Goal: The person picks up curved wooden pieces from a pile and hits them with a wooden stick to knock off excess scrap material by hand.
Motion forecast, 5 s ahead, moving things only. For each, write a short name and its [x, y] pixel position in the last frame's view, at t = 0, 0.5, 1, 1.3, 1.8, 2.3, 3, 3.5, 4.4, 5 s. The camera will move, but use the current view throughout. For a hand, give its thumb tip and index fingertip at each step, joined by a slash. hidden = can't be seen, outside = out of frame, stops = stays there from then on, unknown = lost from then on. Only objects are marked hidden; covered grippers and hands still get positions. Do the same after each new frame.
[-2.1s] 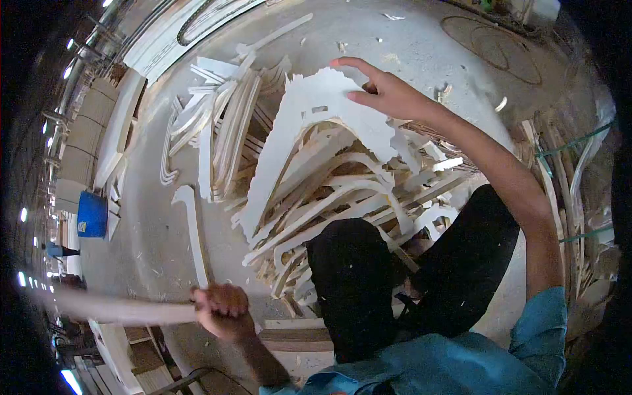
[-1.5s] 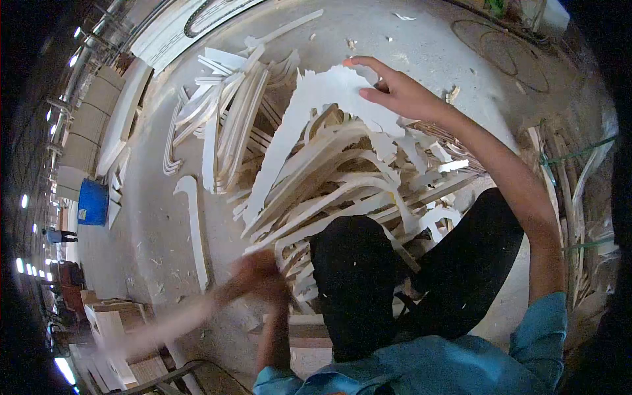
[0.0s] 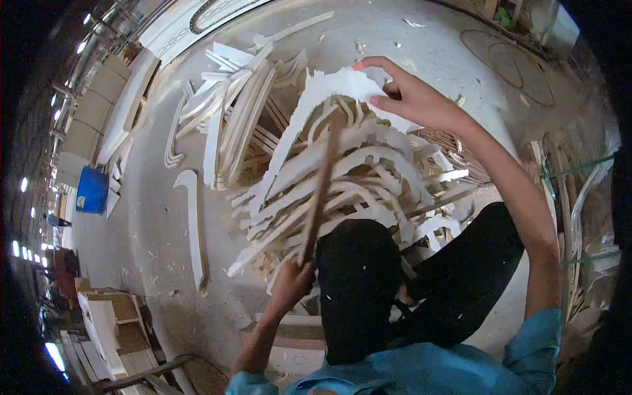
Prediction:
flat brown wooden stick: [321, 193] [298, 176] [286, 173] [240, 223] [211, 235] [194, 288] [222, 278] [213, 225] [221, 218] [191, 224]
wide jagged V-shaped wooden piece: [312, 97] [332, 107] [322, 103] [319, 104] [328, 155] stops
long hook-shaped pale wooden piece: [194, 223] [194, 223] [194, 223] [194, 223] [194, 223] [191, 220] [202, 219] [200, 212] [201, 207] [183, 213]
left hand: [312, 261]/[309, 276] [305, 249]/[304, 261] [301, 250]/[304, 260] [289, 251]/[292, 251] [226, 270]/[225, 272] [201, 300]/[199, 304] [233, 300]/[231, 304] [234, 240]/[226, 251] [231, 235]/[222, 240] [191, 254]/[202, 258]
right hand: [375, 98]/[360, 65] [384, 111]/[376, 86] [375, 108]/[368, 77] [375, 110]/[364, 78] [403, 156]/[379, 118] [414, 148]/[396, 123] [408, 153]/[390, 133] [413, 154]/[398, 134] [414, 155]/[409, 138] [392, 128]/[376, 116]

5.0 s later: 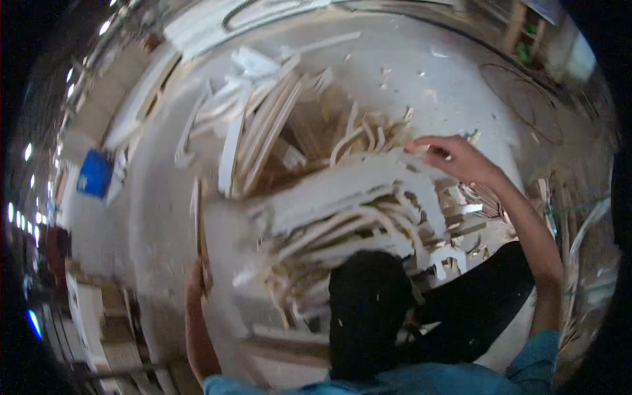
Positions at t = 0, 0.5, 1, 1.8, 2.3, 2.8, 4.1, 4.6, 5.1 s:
flat brown wooden stick: [201, 229] [253, 181] [317, 166] [294, 186] [237, 240] [254, 271] [383, 99] [295, 250] [215, 317]
long hook-shaped pale wooden piece: [196, 217] [234, 185] [264, 172] [254, 183] [233, 236] [263, 223] [336, 41] [365, 183] [348, 152]
left hand: [197, 260]/[208, 265] [282, 179]/[293, 184] [312, 154]/[325, 160] [293, 171]/[307, 174] [260, 278]/[269, 275] [284, 343]/[266, 310] [356, 194]/[337, 178] [309, 306]/[303, 299] [295, 311]/[294, 311]
right hand: [428, 163]/[415, 149] [372, 189]/[354, 152] [343, 190]/[330, 152] [376, 200]/[349, 186] [405, 179]/[385, 160] [406, 146]/[393, 133] [418, 81]/[412, 66] [420, 155]/[420, 151] [383, 104]/[388, 97]

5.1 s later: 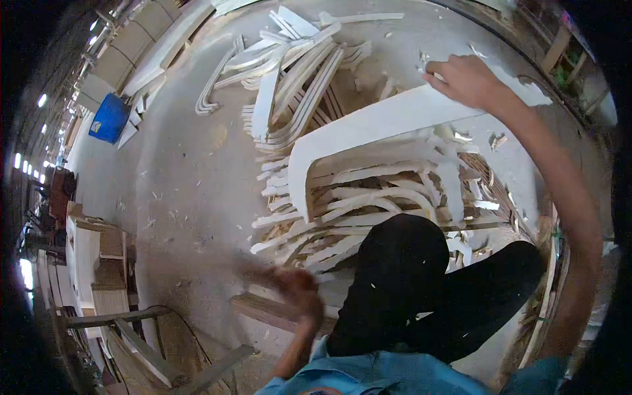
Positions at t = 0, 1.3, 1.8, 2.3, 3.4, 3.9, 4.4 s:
flat brown wooden stick: [217, 267] [169, 241] [157, 245] [153, 239] [182, 353] [176, 299] [365, 201]
long hook-shaped pale wooden piece: [385, 118] [368, 127] [365, 133] [365, 141] [367, 148] [367, 139] [381, 142]
left hand: [303, 272]/[301, 272] [238, 294]/[245, 287] [230, 288]/[242, 287] [228, 282]/[242, 289] [246, 309]/[260, 299] [282, 296]/[295, 293] [342, 285]/[339, 279]
right hand: [432, 78]/[436, 74] [428, 90]/[433, 83] [431, 98]/[431, 91] [435, 110]/[432, 99] [439, 132]/[428, 112] [432, 130]/[426, 107] [457, 172]/[451, 139]

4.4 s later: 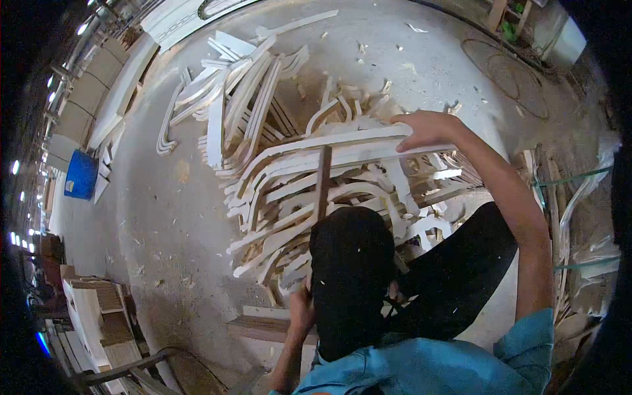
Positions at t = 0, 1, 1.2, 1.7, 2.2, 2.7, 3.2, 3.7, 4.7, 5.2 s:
flat brown wooden stick: [320, 202] [317, 215] [302, 213] [310, 224] [201, 196] [186, 154] [218, 164] [239, 151] [187, 186] [216, 167]
long hook-shaped pale wooden piece: [321, 143] [307, 125] [295, 134] [285, 138] [327, 189] [326, 191] [328, 194] [327, 190] [340, 179] [340, 179]
broad L-shaped pale wooden piece: [214, 128] [214, 128] [214, 128] [214, 128] [214, 128] [214, 128] [218, 113] [227, 111] [246, 181] [249, 177]
left hand: [318, 288]/[315, 283] [309, 293]/[311, 302] [310, 272]/[316, 278] [311, 295]/[312, 291] [246, 253]/[242, 254] [212, 163]/[208, 167] [214, 148]/[215, 154] [233, 133]/[234, 138] [224, 199]/[225, 205] [239, 173]/[238, 175]
right hand: [403, 151]/[392, 121] [397, 137]/[380, 106] [397, 123]/[372, 94] [414, 126]/[395, 80] [419, 170]/[392, 125] [408, 156]/[392, 127] [407, 150]/[393, 129] [409, 160]/[393, 137] [402, 145]/[385, 121] [413, 133]/[398, 115]

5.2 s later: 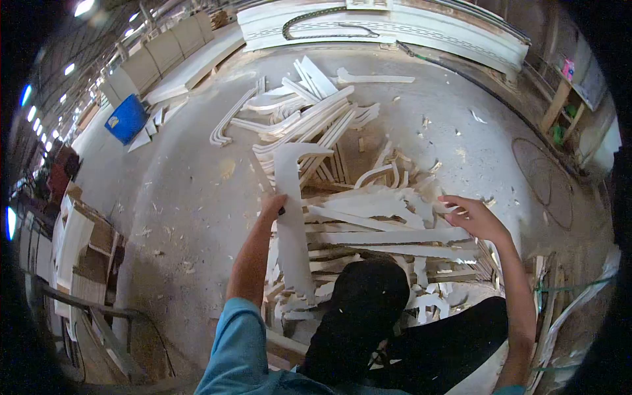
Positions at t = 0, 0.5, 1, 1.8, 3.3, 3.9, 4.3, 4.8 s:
flat brown wooden stick: [265, 181] [319, 99] [403, 158] [375, 159] [368, 167] [368, 165] [348, 122] [377, 141]
broad L-shaped pale wooden piece: [289, 202] [344, 135] [455, 212] [444, 218] [431, 211] [425, 204] [437, 174] [426, 188]
left hand: [283, 195]/[280, 197] [306, 166]/[290, 154] [359, 218]/[346, 201] [355, 224]/[344, 214] [354, 229]/[340, 223] [351, 227]/[338, 220] [344, 199]/[331, 179] [345, 190]/[337, 173]
right hand: [449, 218]/[443, 199] [467, 192]/[467, 165] [481, 218]/[479, 169] [453, 207]/[462, 174] [463, 190]/[464, 162] [456, 197]/[467, 169] [491, 175]/[492, 161] [480, 180]/[490, 172]

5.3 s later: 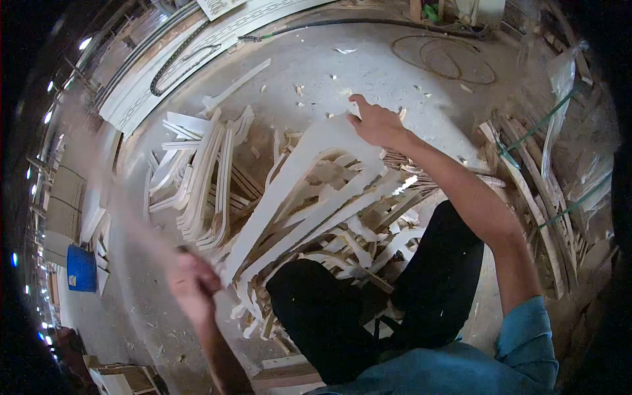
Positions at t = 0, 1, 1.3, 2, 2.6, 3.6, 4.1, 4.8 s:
flat brown wooden stick: [128, 217] [172, 223] [295, 201] [122, 235] [103, 311] [110, 311] [122, 276] [247, 247]
broad L-shaped pale wooden piece: [293, 168] [282, 162] [280, 172] [273, 167] [263, 160] [277, 161] [289, 156] [289, 146]
left hand: [186, 260]/[195, 261] [203, 273]/[220, 289] [270, 272]/[273, 277] [173, 276]/[191, 284] [164, 301]/[185, 310] [175, 304]/[197, 305] [195, 276]/[212, 281] [274, 253]/[273, 257]
right hand: [350, 117]/[356, 101] [339, 108]/[342, 89] [342, 109]/[343, 90] [334, 116]/[330, 94] [325, 112]/[316, 86] [338, 119]/[335, 94] [348, 112]/[346, 89] [350, 104]/[352, 80]

